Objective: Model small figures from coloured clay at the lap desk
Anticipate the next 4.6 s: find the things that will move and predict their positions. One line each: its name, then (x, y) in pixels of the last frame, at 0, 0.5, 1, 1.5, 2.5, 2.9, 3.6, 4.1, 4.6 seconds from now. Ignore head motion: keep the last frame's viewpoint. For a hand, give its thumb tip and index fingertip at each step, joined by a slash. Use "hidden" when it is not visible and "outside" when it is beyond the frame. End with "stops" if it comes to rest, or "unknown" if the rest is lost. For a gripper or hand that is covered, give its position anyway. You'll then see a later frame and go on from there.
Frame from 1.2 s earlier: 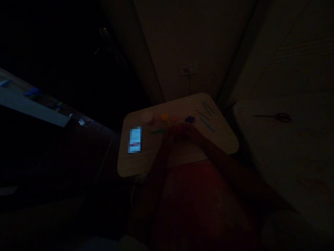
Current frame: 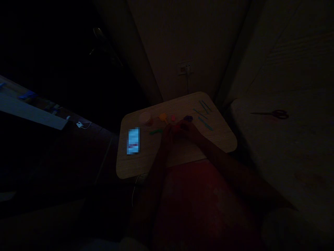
left hand: (175, 125)/(176, 131) (178, 125)/(178, 132) (173, 127)/(177, 132) (173, 124)/(174, 131) (176, 127)/(179, 131) (169, 123)/(175, 130) (178, 126)/(178, 131) (181, 129)/(181, 130) (176, 128)/(178, 134)
right hand: (174, 130)/(178, 129) (177, 127)/(179, 129) (176, 125)/(179, 129) (174, 128)/(178, 132) (174, 129)/(179, 134) (175, 126)/(175, 127) stops

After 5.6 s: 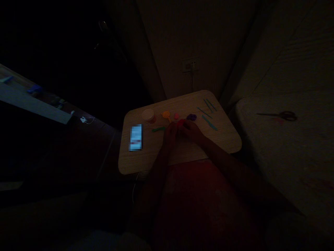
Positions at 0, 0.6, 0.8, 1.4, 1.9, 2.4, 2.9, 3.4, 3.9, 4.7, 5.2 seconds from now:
right hand: (176, 126)/(178, 127) (179, 121)/(182, 128) (179, 122)/(183, 129) (180, 121)/(182, 126) (178, 126)/(180, 127) (178, 126)/(180, 129) (179, 126)/(182, 130) (178, 129)/(180, 131) (175, 133)/(176, 133) (177, 129)/(179, 130) (183, 119)/(179, 129)

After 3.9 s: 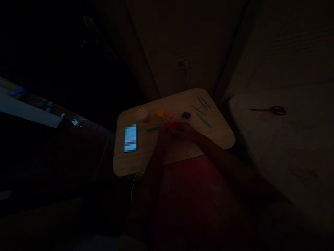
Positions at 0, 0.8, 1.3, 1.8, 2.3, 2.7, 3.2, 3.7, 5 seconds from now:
left hand: (175, 124)/(172, 130) (173, 123)/(173, 130) (176, 124)/(175, 129) (178, 128)/(174, 128) (172, 124)/(173, 129) (175, 124)/(173, 130) (169, 123)/(172, 125) (175, 125)/(175, 126) (169, 119)/(172, 130)
right hand: (170, 132)/(171, 132) (171, 128)/(174, 129) (177, 117)/(174, 128) (172, 127)/(171, 130) (171, 129)/(173, 131) (172, 130)/(174, 132) (174, 126)/(176, 130) (175, 121)/(178, 126) (172, 132)/(177, 135)

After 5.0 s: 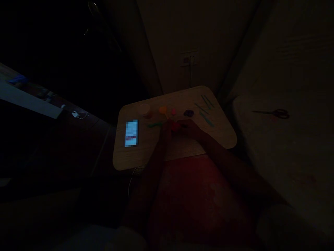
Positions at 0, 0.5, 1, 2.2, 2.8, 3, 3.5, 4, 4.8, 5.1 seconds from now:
left hand: (171, 116)/(173, 127) (178, 119)/(173, 126) (181, 122)/(178, 126) (177, 119)/(175, 128) (175, 119)/(174, 126) (174, 119)/(174, 126) (180, 124)/(179, 127) (181, 126)/(179, 130) (177, 120)/(177, 125) (179, 121)/(175, 126)
right hand: (174, 129)/(178, 132) (176, 126)/(173, 126) (176, 124)/(178, 125) (172, 128)/(178, 129) (174, 127)/(179, 130) (176, 121)/(178, 124) (178, 120)/(178, 120) (178, 120)/(179, 122) (176, 121)/(178, 123) (178, 118)/(177, 122)

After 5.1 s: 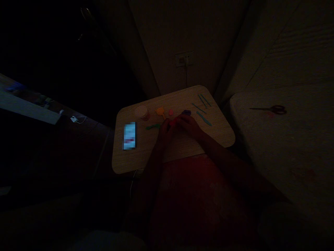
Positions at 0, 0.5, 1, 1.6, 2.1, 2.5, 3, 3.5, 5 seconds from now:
long green clay strip: (152, 126) (152, 126) (152, 126) (152, 126) (158, 126) (159, 123) (163, 124) (173, 121) (177, 123)
left hand: (177, 122)/(173, 127) (176, 123)/(178, 128) (178, 126)/(178, 130) (179, 134)/(180, 130) (160, 127)/(157, 120) (163, 124)/(159, 118) (158, 117)/(165, 125) (175, 126)/(171, 120) (174, 123)/(172, 125)
right hand: (175, 119)/(175, 123) (175, 120)/(178, 125) (175, 124)/(181, 129) (171, 124)/(179, 128) (175, 125)/(175, 123) (175, 128)/(172, 119) (176, 123)/(175, 119) (176, 122)/(178, 120) (173, 127)/(174, 125)

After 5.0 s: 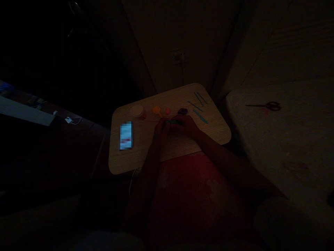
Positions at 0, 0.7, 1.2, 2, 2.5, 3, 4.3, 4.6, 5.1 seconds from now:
long green clay strip: (173, 122) (173, 124) (173, 126) (169, 127) (167, 128) (164, 127) (157, 123) stops
small green clay piece: hidden hidden hidden hidden hidden hidden (176, 118) (147, 109) hidden
left hand: (170, 122)/(169, 124) (173, 123)/(170, 129) (171, 122)/(170, 130) (173, 124)/(174, 131) (164, 117)/(164, 126) (172, 123)/(167, 129) (156, 118)/(158, 123) (158, 118)/(154, 119) (159, 119)/(158, 118)
right hand: (169, 126)/(170, 123) (171, 126)/(173, 127) (172, 126)/(173, 127) (169, 132)/(169, 133) (170, 128)/(169, 129) (170, 127)/(170, 128) (176, 117)/(176, 118) (146, 109)/(149, 105) (133, 108)/(138, 107)

